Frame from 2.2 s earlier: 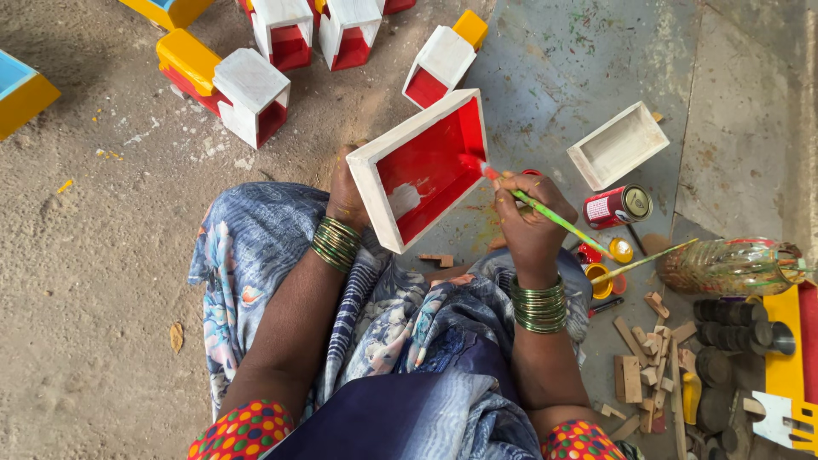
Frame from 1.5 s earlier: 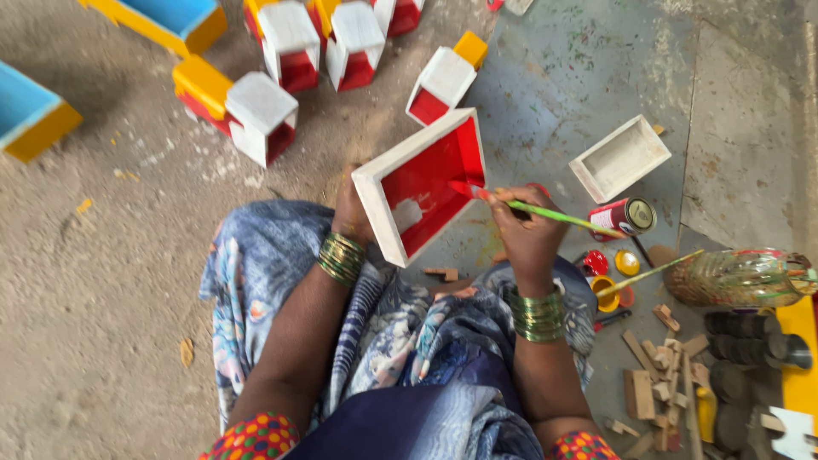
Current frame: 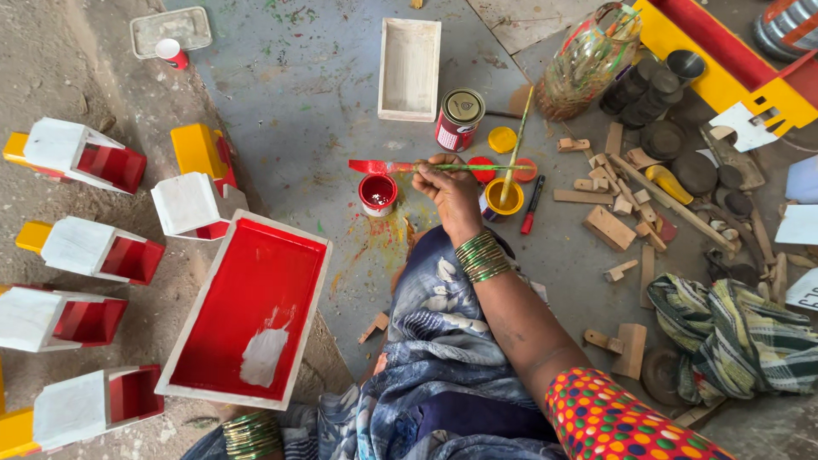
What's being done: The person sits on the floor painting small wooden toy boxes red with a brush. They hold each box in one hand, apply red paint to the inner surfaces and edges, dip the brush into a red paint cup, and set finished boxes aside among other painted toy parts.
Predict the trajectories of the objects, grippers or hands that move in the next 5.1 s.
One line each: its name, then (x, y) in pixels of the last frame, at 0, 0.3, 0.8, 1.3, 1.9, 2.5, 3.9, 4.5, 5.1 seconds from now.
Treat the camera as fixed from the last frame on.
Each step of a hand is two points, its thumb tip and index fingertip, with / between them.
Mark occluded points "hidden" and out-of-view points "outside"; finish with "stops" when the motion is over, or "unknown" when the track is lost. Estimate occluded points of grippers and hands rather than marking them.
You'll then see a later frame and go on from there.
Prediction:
white wooden toy box: (245, 309) (249, 302) (269, 290) (292, 278) (296, 263) (283, 279) (279, 284) (271, 284) (269, 287)
green-handled paintbrush: (441, 167) (446, 154) (398, 174) (416, 170) (421, 254) (398, 326) (381, 330) (363, 370) (361, 311)
left hand: (204, 330)/(229, 300) (219, 352)/(242, 324) (229, 344)/(249, 318) (230, 335)/(246, 311) (234, 313)/(252, 286) (219, 318)/(245, 283) (215, 340)/(233, 298) (207, 348)/(227, 304) (203, 343)/(225, 302)
right hand: (429, 169)/(435, 162) (415, 164)/(422, 158) (390, 183)/(393, 177) (408, 173)/(410, 170) (384, 266)/(394, 256) (333, 340)/(342, 340) (324, 341)/(323, 339) (318, 358)/(320, 367) (307, 319)/(310, 321)

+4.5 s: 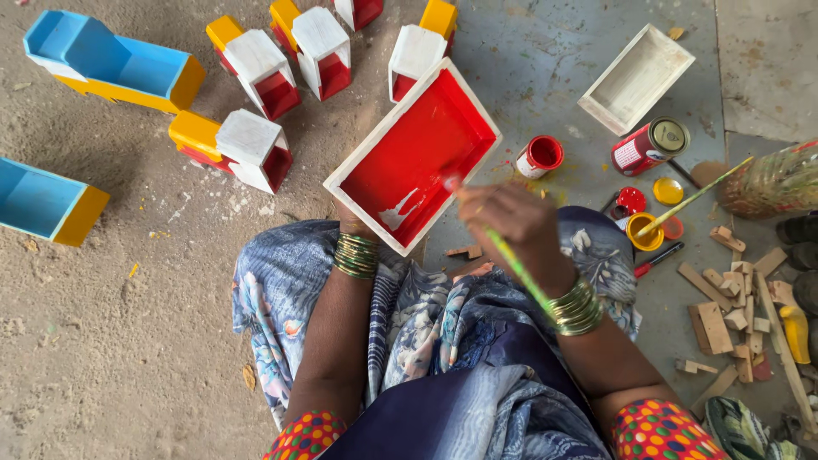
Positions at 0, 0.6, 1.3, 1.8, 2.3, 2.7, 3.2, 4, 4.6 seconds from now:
green-handled paintbrush: (498, 243) (536, 194) (513, 222) (493, 231) (509, 221) (505, 243) (477, 254) (494, 249) (521, 212)
right hand: (466, 210)/(470, 214) (483, 173)/(491, 173) (467, 189)/(473, 191) (436, 213)/(443, 210) (443, 231)/(451, 228) (443, 231)/(446, 228) (424, 245)/(429, 242) (431, 232)/(442, 230) (456, 198)/(465, 199)

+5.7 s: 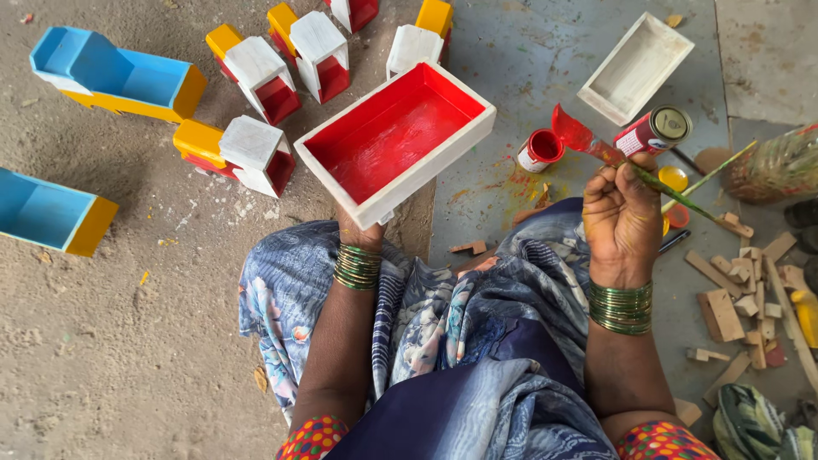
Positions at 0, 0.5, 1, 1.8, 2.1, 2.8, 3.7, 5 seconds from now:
white wooden toy box: (396, 143) (408, 157) (411, 161) (406, 161) (437, 138) (499, 85) (497, 67) (497, 67)
green-handled paintbrush: (643, 174) (640, 181) (632, 188) (591, 204) (599, 205) (576, 197) (570, 194) (593, 190)
left hand: (335, 177)/(360, 158) (340, 167)/(365, 150) (342, 168)/(365, 151) (390, 190)/(387, 165) (419, 180)/(415, 155) (473, 120)/(470, 94) (478, 118)/(482, 121) (570, 109)/(561, 93)
right hand: (628, 172)/(642, 160) (641, 180)/(642, 176) (634, 182)/(635, 183) (598, 211)/(599, 200) (606, 216)/(607, 205) (576, 204)/(576, 196) (574, 200)/(573, 195) (597, 193)/(595, 192)

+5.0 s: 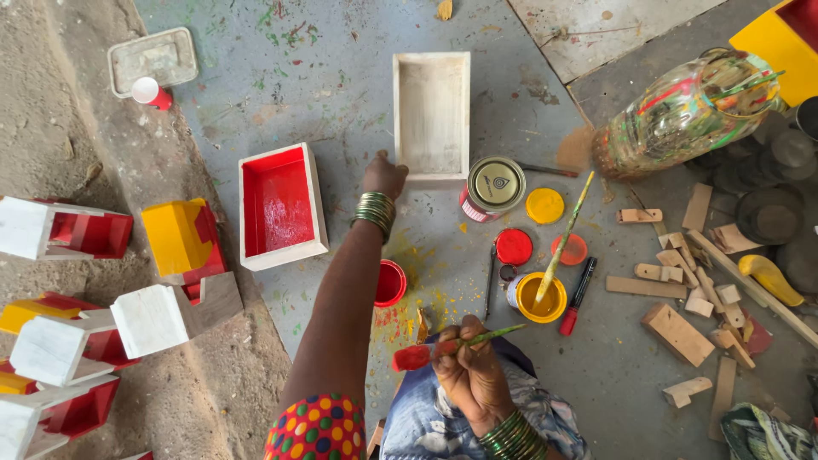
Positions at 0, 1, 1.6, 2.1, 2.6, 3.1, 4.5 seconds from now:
white wooden toy box: (432, 118) (266, 415) (325, 458) (371, 421) (336, 426) (325, 425) outside
green-handled paintbrush: (460, 342) (487, 349) (484, 361) (486, 356) (482, 355) (477, 356) (347, 411)
left hand: (408, 168)/(390, 152) (246, 427)/(201, 403) outside/(352, 456) (375, 357)/(381, 349) (323, 354)/(329, 341) (379, 395)/(312, 379) outside
right hand: (465, 352)/(465, 336) (502, 359)/(497, 334) (488, 370)/(487, 345) (492, 366)/(491, 343) (486, 365)/(484, 340) (485, 368)/(482, 343) (359, 417)/(358, 402)

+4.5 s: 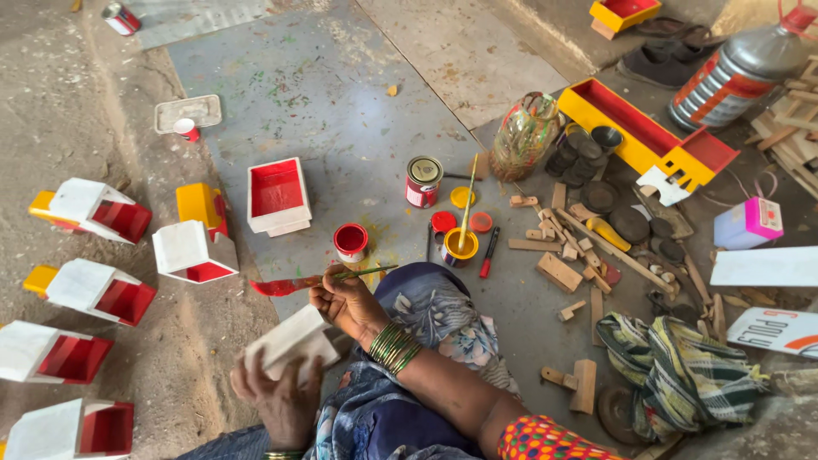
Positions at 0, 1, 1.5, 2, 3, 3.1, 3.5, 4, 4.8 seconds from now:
white wooden toy box: (294, 350) (290, 343) (267, 288) (264, 296) (260, 314) (265, 313) (193, 344) (179, 351) (223, 333)
green-handled paintbrush: (323, 279) (340, 298) (359, 257) (357, 255) (398, 234) (425, 212) (397, 219) (365, 225) (390, 208)
left hand: (317, 363)/(294, 355) (281, 388)/(285, 366) (237, 352)/(254, 317) (255, 391)/(264, 326) (197, 378)/(213, 352) (191, 374)/(207, 352) (148, 420)/(169, 387) (123, 427)/(141, 389) (169, 397)/(190, 367)
right hand: (332, 280)/(331, 276) (354, 295)/(352, 285) (373, 257)/(369, 248) (363, 253)/(360, 249) (404, 224)/(396, 223) (424, 208)/(427, 203) (379, 231)/(386, 225) (355, 235)/(357, 229) (377, 216)/(381, 210)

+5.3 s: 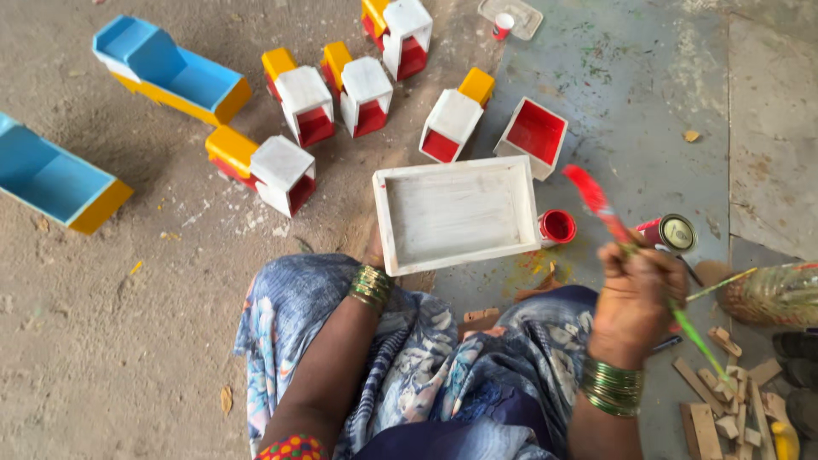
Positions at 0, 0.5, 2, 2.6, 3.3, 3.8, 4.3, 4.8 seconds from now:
white wooden toy box: (458, 215) (456, 225) (455, 236) (456, 240) (444, 236) (437, 232) (434, 233) (406, 215)
green-handled paintbrush: (645, 266) (457, 289) (448, 308) (462, 310) (505, 296) (482, 284) (502, 290) (680, 264)
left hand: (394, 198)/(413, 192) (388, 209)/(415, 205) (384, 211)/(416, 208) (385, 215)/(419, 210) (374, 215)/(401, 209) (372, 214)/(403, 207) (370, 214)/(395, 205) (353, 218)/(371, 212)
right hand: (638, 257)/(650, 254) (440, 268)/(440, 262) (425, 280)/(431, 278) (442, 279)/(443, 272) (488, 266)/(492, 258) (472, 258)/(476, 251) (489, 254)/(493, 251) (634, 237)/(645, 239)

